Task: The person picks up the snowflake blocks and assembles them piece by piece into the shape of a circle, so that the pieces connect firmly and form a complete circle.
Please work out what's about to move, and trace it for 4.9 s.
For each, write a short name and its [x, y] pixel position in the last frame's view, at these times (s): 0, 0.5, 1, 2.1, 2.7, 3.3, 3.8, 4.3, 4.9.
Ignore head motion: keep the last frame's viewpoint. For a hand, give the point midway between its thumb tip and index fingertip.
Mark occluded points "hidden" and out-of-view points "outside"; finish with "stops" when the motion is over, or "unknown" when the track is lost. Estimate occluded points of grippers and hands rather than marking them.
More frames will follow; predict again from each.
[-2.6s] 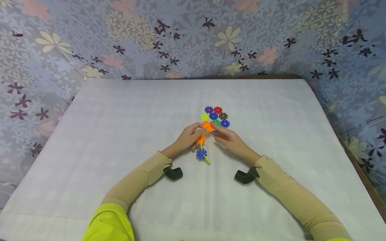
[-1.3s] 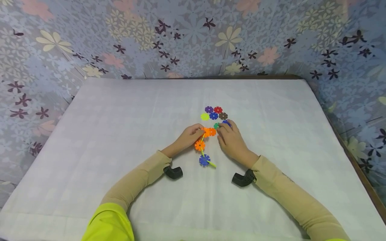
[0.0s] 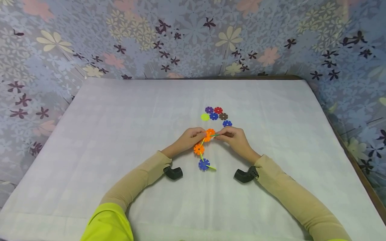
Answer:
orange snowflake block: [212, 133] [212, 133] [212, 133] [212, 133] [219, 131] [219, 129] [217, 132] [217, 131] [214, 129]
green snowflake block: [215, 135] [215, 134] [214, 136] [213, 135] [211, 128] [212, 132] stops
right hand: [221, 136] [220, 135] [220, 138] [216, 134] [222, 130] [225, 128] [224, 133] stops

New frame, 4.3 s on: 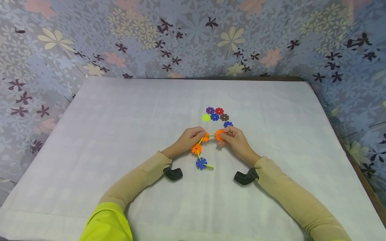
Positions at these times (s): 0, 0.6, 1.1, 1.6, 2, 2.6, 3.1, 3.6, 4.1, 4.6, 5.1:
chain of snowflake blocks: [198, 150] [197, 150] [204, 146] [202, 149] [201, 151] [205, 151] [208, 157] stops
orange snowflake block: [219, 135] [218, 135] [214, 123] [211, 126] [206, 127] [205, 126] [209, 135] [210, 135] [210, 135] [210, 136] [206, 133]
green snowflake block: [212, 136] [212, 135] [210, 128] [206, 131] [202, 133] [201, 133] [205, 141] [205, 141] [205, 141] [205, 142] [202, 140]
blue snowflake block: [228, 125] [228, 125] [228, 125] [228, 125] [228, 125] [226, 129] [220, 132] [218, 132] [218, 133] [217, 135] [211, 130]
right hand: [224, 134] [223, 134] [224, 130] [218, 135] [233, 126] [230, 129] [225, 133] [224, 134] [224, 135] [221, 136] [216, 127]

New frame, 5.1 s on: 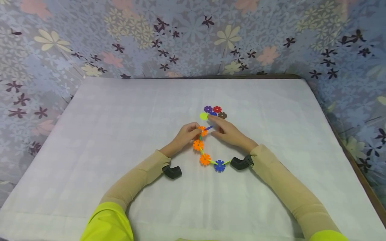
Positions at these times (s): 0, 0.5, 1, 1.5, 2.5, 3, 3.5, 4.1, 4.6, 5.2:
orange snowflake block: [203, 131] [202, 130] [202, 129] [201, 130] [202, 133] [202, 134] [202, 136] [198, 138] [197, 136] [195, 136]
blue snowflake block: [209, 128] [208, 127] [207, 126] [206, 126] [208, 129] [207, 130] [207, 132] [203, 133] [201, 130] [199, 130]
lime snowflake block: [204, 116] [204, 116] [203, 117] [212, 130] [215, 128] [215, 128] [213, 130] [208, 129] [205, 125] [202, 124]

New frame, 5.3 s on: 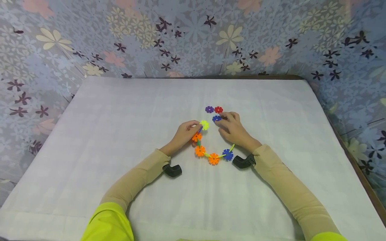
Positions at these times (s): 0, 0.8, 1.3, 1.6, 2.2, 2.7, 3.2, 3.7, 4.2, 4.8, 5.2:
orange snowflake block: [197, 137] [197, 137] [197, 138] [196, 138] [198, 142] [199, 141] [198, 142] [198, 142] [197, 142] [196, 143] [194, 150]
green snowflake block: [198, 143] [198, 144] [198, 145] [198, 145] [201, 149] [201, 148] [202, 148] [201, 149] [201, 149] [199, 150] [198, 157]
blue snowflake block: [200, 130] [200, 130] [200, 131] [200, 132] [201, 135] [202, 134] [200, 134] [200, 135] [200, 135] [198, 136] [195, 143]
lime snowflake block: [204, 125] [204, 126] [204, 126] [204, 127] [205, 130] [205, 129] [202, 129] [204, 129] [203, 129] [203, 131] [200, 137]
blue snowflake block: [217, 119] [214, 122] [212, 131] [215, 127] [213, 129] [212, 128] [209, 125] [210, 126] [210, 127] [209, 129] [204, 133]
brown snowflake block: [224, 115] [224, 115] [224, 115] [224, 115] [224, 115] [224, 115] [221, 122] [216, 125] [216, 126] [215, 128] [210, 131]

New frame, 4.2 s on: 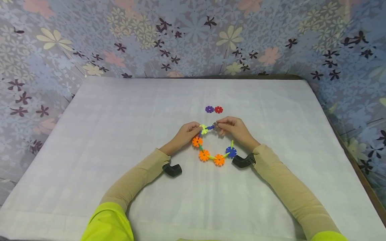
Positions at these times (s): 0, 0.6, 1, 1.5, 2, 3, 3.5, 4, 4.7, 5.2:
orange snowflake block: [197, 142] [196, 143] [194, 150] [193, 154] [195, 151] [195, 155] stops
green snowflake block: [201, 149] [199, 150] [198, 156] [198, 160] stops
blue snowflake block: [200, 135] [199, 136] [195, 143] [194, 147] [195, 144] [196, 148] stops
lime snowflake block: [203, 129] [203, 131] [200, 137] [196, 140] [194, 137] [195, 140] stops
blue snowflake block: [210, 127] [209, 129] [204, 133] [202, 134] [198, 129] [199, 134] stops
brown snowflake block: [216, 126] [215, 128] [210, 131] [208, 131] [204, 125] [205, 129] stops
red snowflake block: [218, 110] [218, 110] [218, 110] [218, 110] [218, 111] [214, 128] [213, 129] [212, 130] [210, 128] [209, 128]
right hand: [222, 124] [221, 126] [219, 128] [220, 122] [221, 121] [218, 130] [218, 132] [215, 131] [216, 121] [218, 119]

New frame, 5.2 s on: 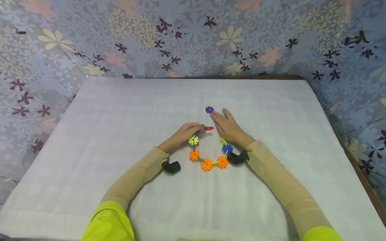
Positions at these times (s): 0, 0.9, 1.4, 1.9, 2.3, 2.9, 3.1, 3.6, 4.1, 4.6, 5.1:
orange snowflake block: [194, 155] [202, 153] [202, 154] [200, 155] [198, 156] [199, 154] [200, 154] [201, 153] [201, 153] [202, 156] [200, 157]
green snowflake block: [200, 160] [209, 155] [210, 156] [208, 157] [206, 158] [206, 157] [208, 155] [209, 154] [208, 154] [210, 157] [208, 160]
purple snowflake block: [209, 110] [222, 122] [216, 126] [215, 128] [214, 129] [213, 125] [212, 125] [212, 124] [212, 123] [212, 125] [213, 127]
right hand: [218, 119] [229, 121] [223, 124] [221, 125] [220, 126] [231, 135] [231, 135] [225, 130] [226, 130] [222, 127] [220, 129]

